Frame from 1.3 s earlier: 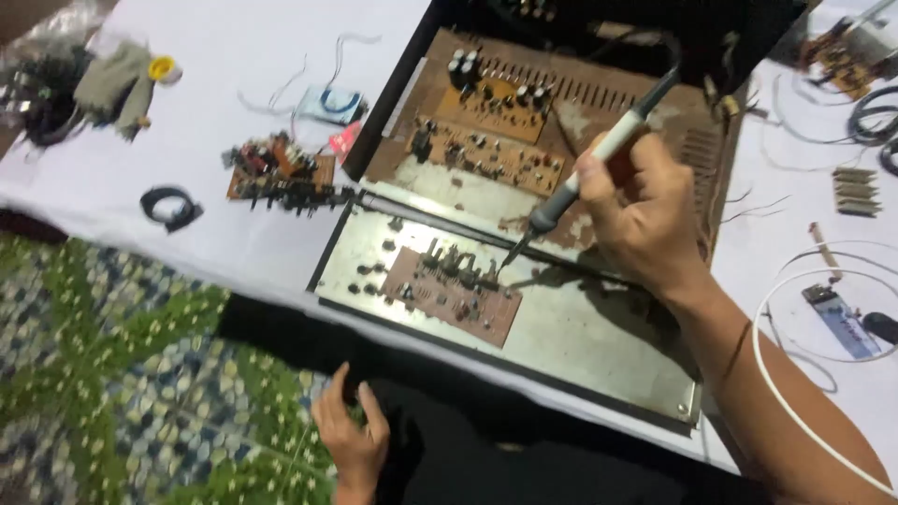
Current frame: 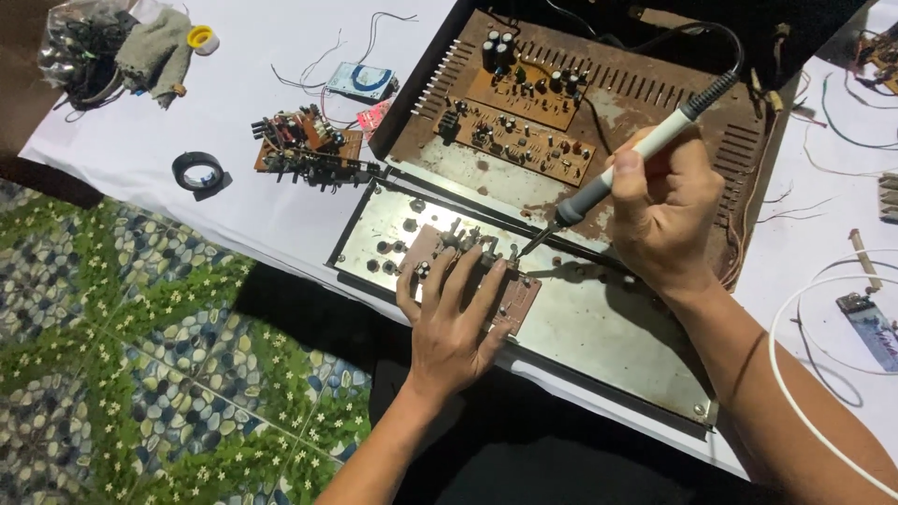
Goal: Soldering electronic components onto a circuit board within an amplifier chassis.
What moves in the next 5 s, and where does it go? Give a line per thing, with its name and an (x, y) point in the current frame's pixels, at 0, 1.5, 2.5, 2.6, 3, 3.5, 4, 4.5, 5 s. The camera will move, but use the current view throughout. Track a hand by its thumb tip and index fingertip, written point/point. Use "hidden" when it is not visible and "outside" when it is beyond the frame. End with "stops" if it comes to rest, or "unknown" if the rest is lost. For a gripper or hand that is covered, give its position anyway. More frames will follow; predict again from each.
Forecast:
white and gray soldering iron: (624, 168) (617, 173) (617, 172) (609, 176) (610, 179) (615, 185) (596, 202) stops
left hand: (515, 327)/(504, 264) (513, 322)/(504, 263) (503, 324)/(493, 263) (501, 325)/(496, 269) (500, 318)/(479, 255) (500, 314)/(483, 254) (486, 331)/(456, 284) (478, 333)/(463, 289) (475, 334)/(464, 290)
right hand: (623, 147)/(619, 149) (589, 176)/(608, 170) (560, 206)/(608, 161) (553, 208)/(599, 166) (553, 212)/(602, 168) (555, 213)/(606, 168) (541, 227)/(577, 186) (543, 223)/(581, 186) (539, 228)/(571, 205)

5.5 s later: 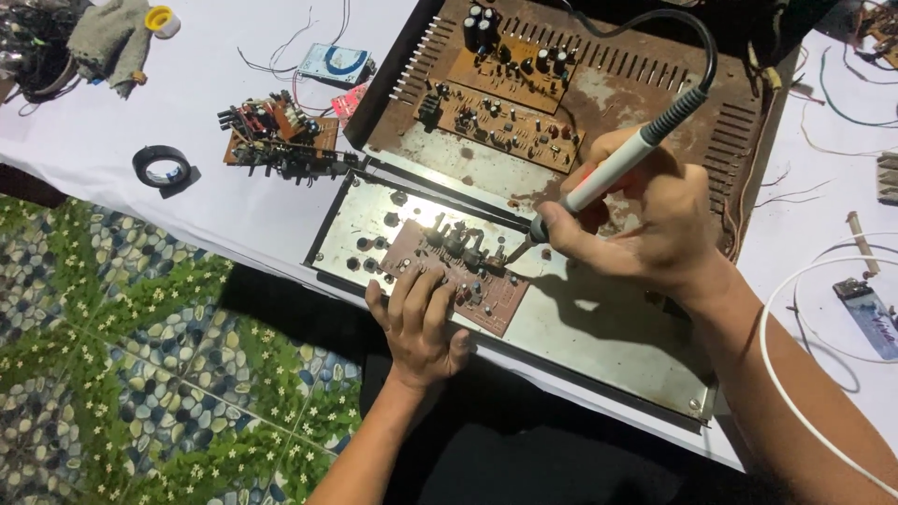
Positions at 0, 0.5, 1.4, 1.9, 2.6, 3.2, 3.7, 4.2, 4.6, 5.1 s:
white and gray soldering iron: (603, 177) (612, 173) (611, 181) (611, 183) (611, 184) (609, 187) (608, 188) (608, 192) (597, 196) (600, 195)
right hand: (542, 208)/(578, 176) (546, 202)/(593, 171) (547, 208)/(594, 164) (543, 209)/(589, 173) (543, 208)/(585, 177) (543, 212)/(584, 182) (545, 215)/(585, 178) (550, 221)/(585, 182) (550, 225)/(573, 190) (548, 222)/(576, 189)

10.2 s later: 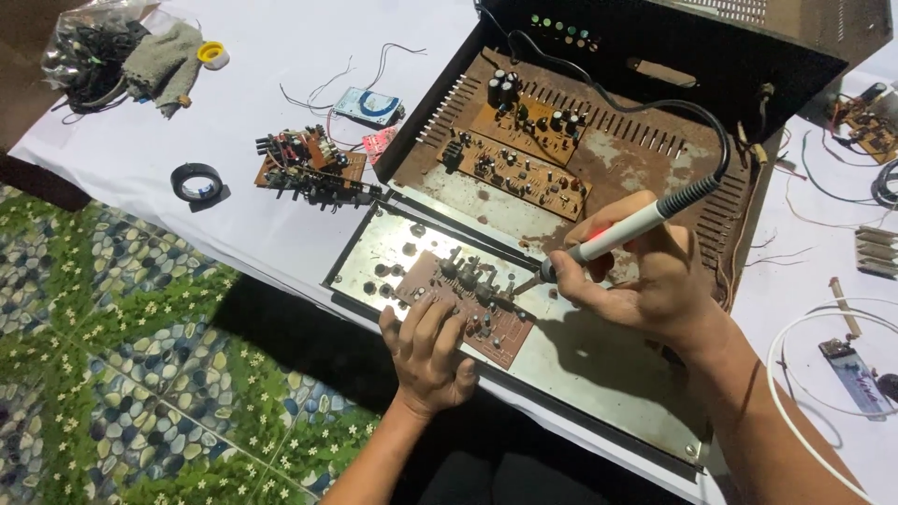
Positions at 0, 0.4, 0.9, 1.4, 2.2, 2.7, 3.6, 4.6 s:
white and gray soldering iron: (613, 236) (614, 236) (613, 236) (611, 236) (592, 237) (598, 231) stops
right hand: (552, 261)/(582, 231) (550, 261)/(579, 232) (551, 260)/(583, 232) (550, 262)/(582, 236) (539, 257)/(562, 235) stops

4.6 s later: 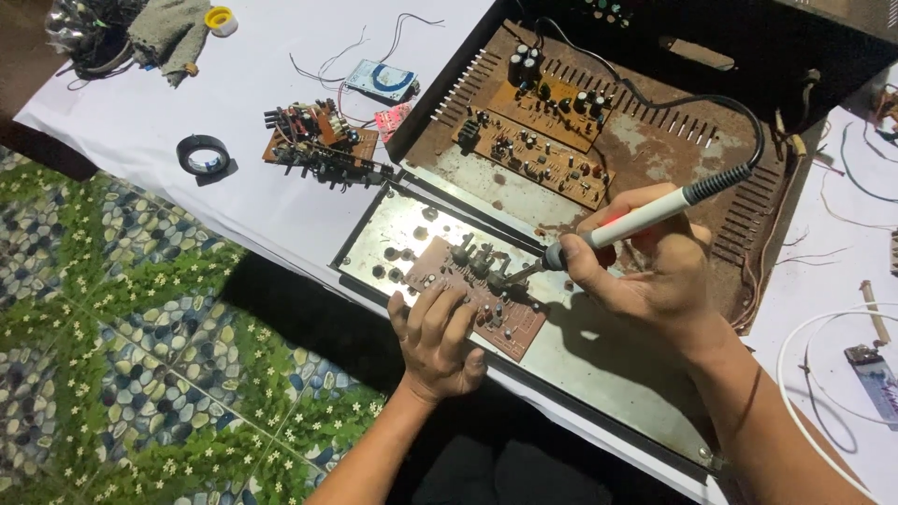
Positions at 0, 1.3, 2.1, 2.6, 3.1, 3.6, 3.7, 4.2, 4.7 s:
right hand: (565, 243)/(593, 224) (562, 245)/(591, 220) (564, 241)/(590, 224) (564, 243)/(595, 220) (567, 240)/(597, 219) (577, 234)/(603, 212) stops

